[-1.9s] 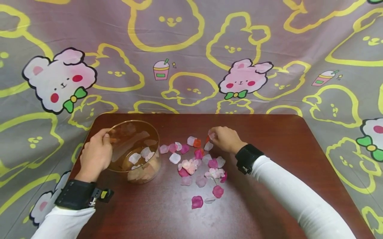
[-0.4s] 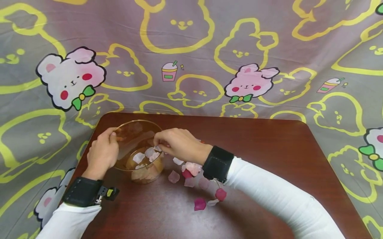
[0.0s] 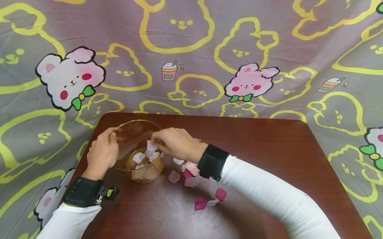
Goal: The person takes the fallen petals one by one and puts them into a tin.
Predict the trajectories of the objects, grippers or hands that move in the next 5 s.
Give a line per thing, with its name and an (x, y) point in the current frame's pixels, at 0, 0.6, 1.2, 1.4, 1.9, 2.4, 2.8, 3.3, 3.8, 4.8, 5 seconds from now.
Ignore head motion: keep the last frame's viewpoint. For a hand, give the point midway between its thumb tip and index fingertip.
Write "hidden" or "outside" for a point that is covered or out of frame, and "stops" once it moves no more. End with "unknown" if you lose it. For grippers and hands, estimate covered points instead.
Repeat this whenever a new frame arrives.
bright pink petal: (217, 165) (217, 165) (217, 165) (217, 165) (217, 165) (216, 160) (209, 151) hidden hidden (140, 159) (140, 159)
white petal: (224, 164) (224, 164) (224, 164) (224, 164) (225, 164) (223, 160) (216, 153) (190, 152) (169, 142) (154, 137) (156, 141)
right hand: (148, 144) (156, 136) (196, 137) (207, 147) (215, 161) (214, 156) (206, 150) (181, 149) (162, 140) (150, 137) (149, 138)

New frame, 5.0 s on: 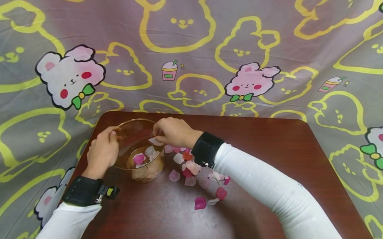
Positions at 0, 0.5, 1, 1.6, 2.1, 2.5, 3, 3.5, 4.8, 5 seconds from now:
white petal: (156, 141) (151, 151) (151, 151) (151, 151) (151, 151) (151, 151) (151, 151) hidden hidden hidden
whitish translucent petal: hidden hidden (218, 153) (218, 151) (217, 149) (203, 139) (170, 133) (152, 147) (150, 151) (150, 151)
right hand: (149, 138) (160, 129) (197, 140) (211, 153) (209, 149) (194, 139) (164, 134) (149, 148) (198, 159) (206, 164)

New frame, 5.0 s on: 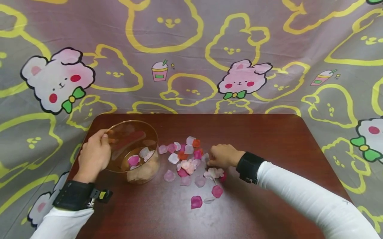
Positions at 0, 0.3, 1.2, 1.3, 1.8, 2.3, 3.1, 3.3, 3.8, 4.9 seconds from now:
pale pink ruffled blossom: (214, 173) (212, 175) (206, 165) (202, 163) (180, 154) (156, 144) (140, 160) stops
right hand: (200, 163) (205, 169) (200, 164) (197, 162) (177, 153) (156, 143) (144, 144) (150, 141) (183, 143) (199, 155)

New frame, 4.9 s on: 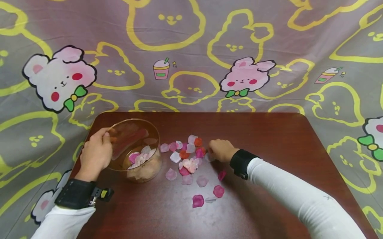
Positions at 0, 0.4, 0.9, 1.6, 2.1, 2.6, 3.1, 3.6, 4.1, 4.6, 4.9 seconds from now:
pale lilac petal: (209, 157) (200, 146) (172, 133) (149, 147) (146, 150) stops
magenta petal: (222, 175) (222, 175) (222, 175) (222, 175) (222, 175) (222, 175) (222, 175) (222, 178) (223, 178) (214, 169) (203, 162)
right hand: (201, 154) (192, 145) (166, 132) (143, 145) (143, 147) (167, 143) (200, 161) (216, 175) (215, 175) (206, 167) (196, 161)

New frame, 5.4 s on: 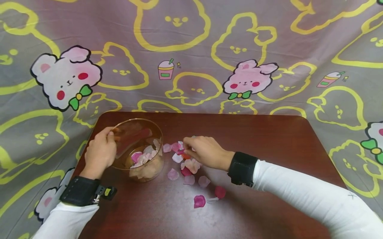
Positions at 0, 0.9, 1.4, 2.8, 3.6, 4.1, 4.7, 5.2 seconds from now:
magenta petal: (181, 152) (153, 150) (147, 155) stops
rose pink petal: (220, 192) (220, 192) (220, 192) (220, 193) (209, 177) (183, 157) (154, 143) (149, 154)
right hand: (177, 153) (149, 146) (149, 144) (210, 188) (200, 174) (176, 155) (150, 142) (146, 147)

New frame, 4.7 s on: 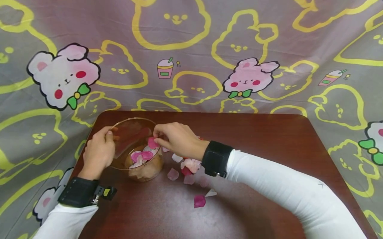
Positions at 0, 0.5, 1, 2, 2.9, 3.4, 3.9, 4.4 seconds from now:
rose pink petal: (153, 143) (149, 154) stops
folded white petal: (211, 193) (211, 193) (211, 193) (210, 193) (195, 179) (166, 152) (147, 148) (147, 149)
right hand: (149, 141) (145, 147) (157, 147) (200, 192) (187, 180) (159, 154) (142, 147) (142, 145)

